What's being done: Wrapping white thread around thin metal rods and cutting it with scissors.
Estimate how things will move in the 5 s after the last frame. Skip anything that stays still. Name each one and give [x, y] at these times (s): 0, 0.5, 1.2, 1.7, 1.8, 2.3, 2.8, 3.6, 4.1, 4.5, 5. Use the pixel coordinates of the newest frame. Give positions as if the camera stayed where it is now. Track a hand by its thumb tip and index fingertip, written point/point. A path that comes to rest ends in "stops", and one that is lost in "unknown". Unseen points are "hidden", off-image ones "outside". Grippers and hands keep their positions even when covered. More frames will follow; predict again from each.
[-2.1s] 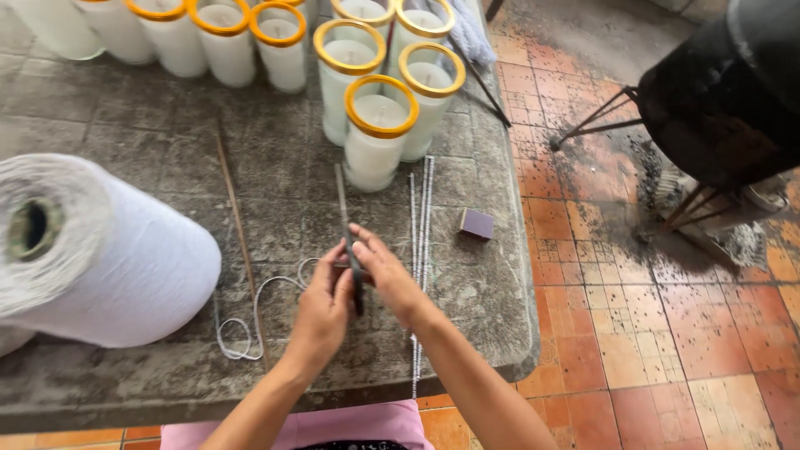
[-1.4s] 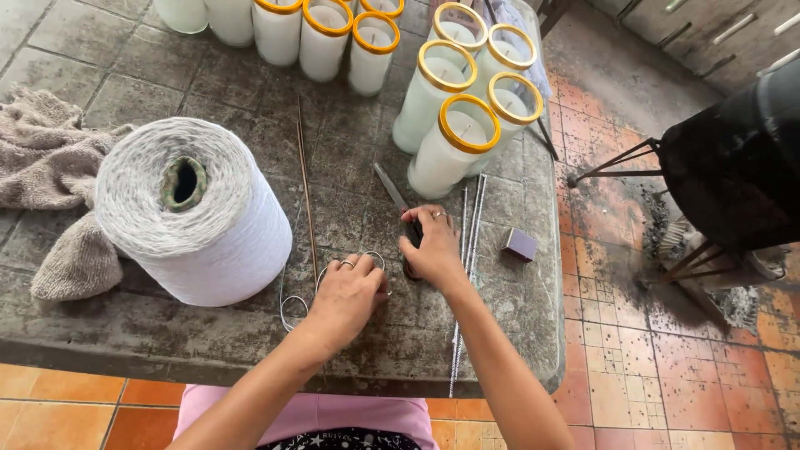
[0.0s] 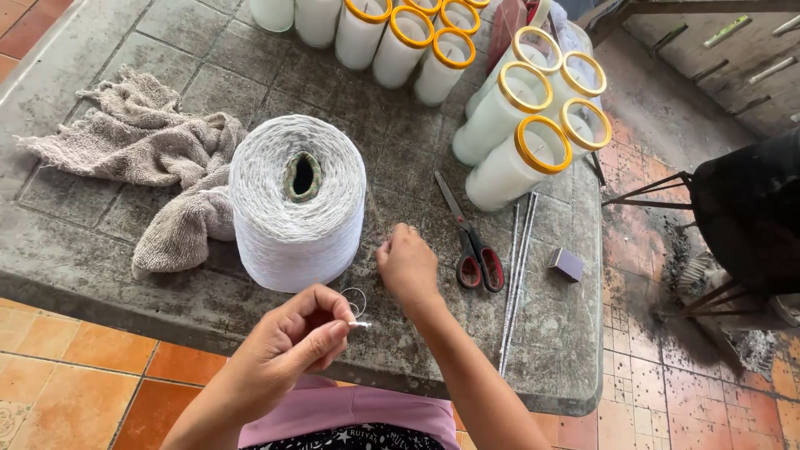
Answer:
thin metal rod: hidden hidden [433, 219] [644, 277] [618, 290] [576, 292] [532, 295] [587, 350] [583, 345] [588, 339] [581, 346]
white thread strand: [355, 312] [383, 349] [376, 345] [265, 340] [266, 341] [284, 341] [338, 359] [290, 355] [285, 341] [285, 336] [287, 334]
left hand: [342, 326]/[347, 329] [379, 363]/[382, 367] [270, 363]/[279, 358] [417, 298]/[416, 302] [419, 292]/[419, 293] [422, 288]/[429, 285] [354, 312]/[358, 312] [432, 312]/[434, 315] [442, 331]/[441, 328] [443, 331]/[439, 329] [434, 323]/[438, 328]
right hand: [387, 243]/[393, 246] [369, 220]/[349, 205] [417, 210]/[417, 222] [632, 275]/[631, 257] [632, 287]/[632, 272] [612, 287]/[605, 276] [620, 294]/[633, 279] [468, 343]/[466, 326] [474, 339]/[460, 324] [458, 344]/[456, 319] [469, 332]/[457, 318]

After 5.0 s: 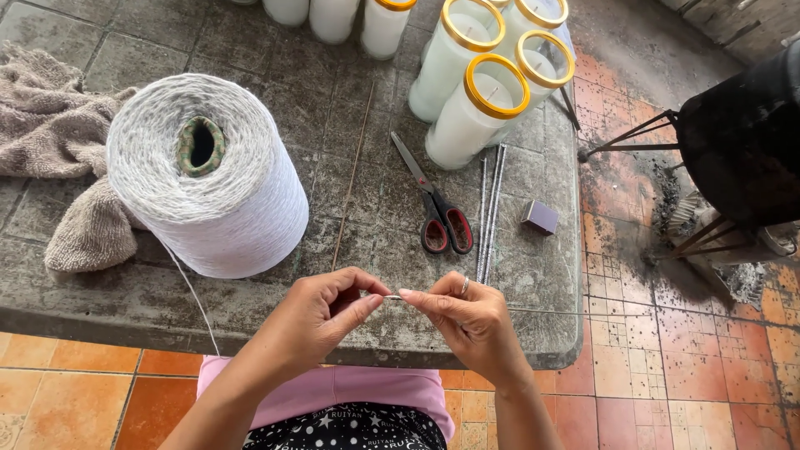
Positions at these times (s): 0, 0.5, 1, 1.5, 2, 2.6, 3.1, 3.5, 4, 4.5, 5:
thin metal rod: [538, 310] [536, 310] [535, 307] [539, 299] [537, 299] [534, 293] [542, 294] [542, 297] [540, 299] [541, 294] [538, 292]
white thread strand: [210, 331] [211, 331] [209, 330] [211, 335] [209, 338] [208, 334] [209, 333] [208, 336] [201, 339] [206, 342] [207, 349]
left hand: [381, 301]/[388, 305] [384, 295]/[383, 298] [389, 298]/[378, 306] [394, 300]/[384, 310] [396, 301]/[386, 311] [400, 296]/[392, 309] [400, 278]/[391, 293] [394, 268]/[385, 284] [390, 274]/[384, 292] [392, 309]/[388, 317] [403, 322]/[387, 332]
right hand: [421, 306]/[403, 293] [425, 300]/[402, 288] [421, 292]/[394, 281] [426, 285]/[399, 274] [423, 283]/[398, 275] [415, 286]/[396, 275] [424, 289]/[403, 279] [419, 299]/[410, 295] [417, 303]/[415, 293] [419, 296]/[409, 288] [417, 293]/[407, 292]

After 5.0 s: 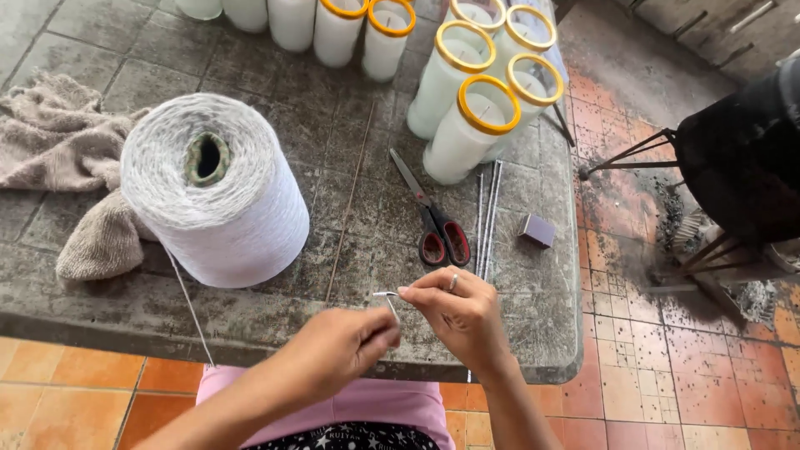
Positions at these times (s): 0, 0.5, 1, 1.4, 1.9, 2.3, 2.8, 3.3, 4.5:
white thread strand: [205, 347] [194, 337] [191, 339] [197, 338] [203, 337] [202, 338] [203, 344] [205, 347] [283, 374]
left hand: [396, 325]/[381, 335] [388, 275]/[381, 283] [386, 275]/[386, 294] [389, 277]/[386, 294] [394, 300]/[394, 315] [396, 298]/[393, 316] [403, 309]/[400, 325] [397, 300]/[383, 305] [397, 284]/[400, 299]
right hand: [409, 295]/[399, 293] [405, 295]/[403, 294] [408, 296]/[406, 288] [410, 295]/[409, 289] [419, 285]/[408, 277] [420, 290]/[411, 282] [416, 288]/[408, 282] [404, 299]/[401, 295] [418, 285]/[414, 284]

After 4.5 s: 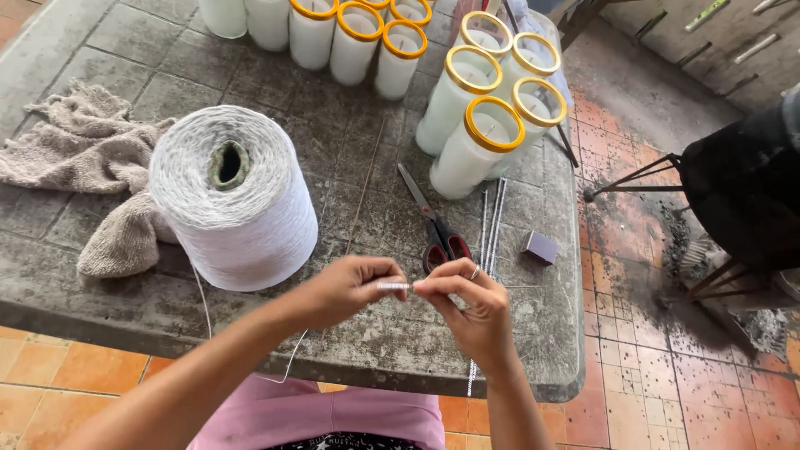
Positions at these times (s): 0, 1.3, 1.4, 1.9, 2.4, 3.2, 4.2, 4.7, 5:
thin metal rod: [530, 289] [524, 291] [528, 291] [518, 291] [522, 284] [508, 278] [505, 292] [455, 301] [454, 294]
white thread strand: [285, 373] [294, 383] [297, 373] [295, 378] [269, 373] [272, 356] [296, 380] stops
left hand: [398, 289]/[401, 305] [406, 257]/[402, 277] [406, 277]/[403, 295] [408, 280]/[403, 298] [408, 283]/[391, 296] [392, 236]/[384, 257] [407, 292]/[398, 298] [380, 357]/[380, 361] [380, 383]/[377, 390]
right hand: [419, 290]/[415, 289] [414, 298]/[409, 290] [426, 293]/[418, 284] [417, 294]/[411, 281] [408, 282]/[404, 274] [406, 283]/[407, 259] [409, 312]/[414, 275] [407, 352]/[379, 362] [387, 380]/[373, 372]

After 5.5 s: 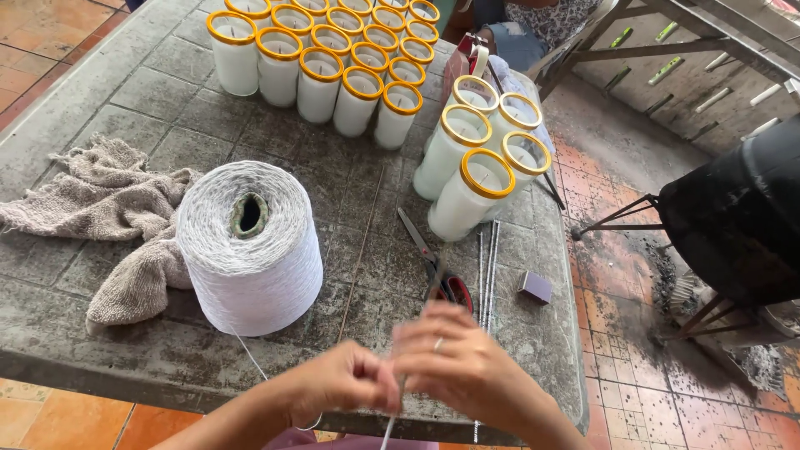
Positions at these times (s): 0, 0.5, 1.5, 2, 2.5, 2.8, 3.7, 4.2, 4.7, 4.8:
thin metal rod: [428, 306] [406, 291] [420, 239] [392, 238] [384, 233] [391, 240] [411, 232] [384, 219] [401, 231] [398, 213]
white thread strand: [306, 427] [306, 425] [306, 418] [304, 418] [304, 411] [303, 413] [304, 409] stops
left hand: [399, 400]/[397, 398] [410, 317]/[413, 316] [415, 308]/[401, 316] [409, 304]/[416, 300] [415, 319]/[402, 315] [411, 314]/[423, 313] [418, 309]/[427, 314] [417, 318]/[411, 320] [415, 311]/[429, 313] [415, 306]/[414, 310]
right hand: [401, 391]/[395, 381] [405, 333]/[409, 324] [401, 326]/[388, 328] [414, 330]/[403, 352] [410, 337]/[399, 362] [417, 333]/[406, 357] [424, 328]/[414, 351] [423, 337]/[423, 363] [419, 331]/[411, 359] [415, 323]/[403, 344]

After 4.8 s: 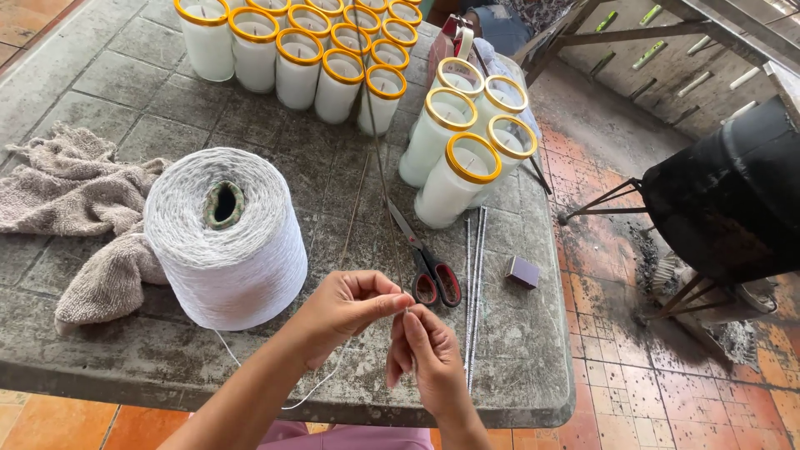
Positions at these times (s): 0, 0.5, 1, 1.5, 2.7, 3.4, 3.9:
thin metal rod: [388, 206] [404, 214] [395, 213] [386, 210] [388, 217] [407, 213] [402, 206]
white thread strand: [294, 406] [295, 404] [296, 399] [304, 386] [309, 366] [243, 351] [244, 350]
left hand: [407, 302]/[405, 306] [404, 302]/[395, 309] [399, 302]/[391, 307] [401, 302]/[389, 311] [401, 303]/[407, 311] [408, 310]/[407, 314] [407, 307]/[401, 314]
right hand: [407, 319]/[395, 341] [394, 323]/[391, 324] [389, 323]/[389, 320] [395, 321]/[389, 317] [409, 328]/[394, 346] [412, 331]/[406, 333] [403, 326]/[401, 319]

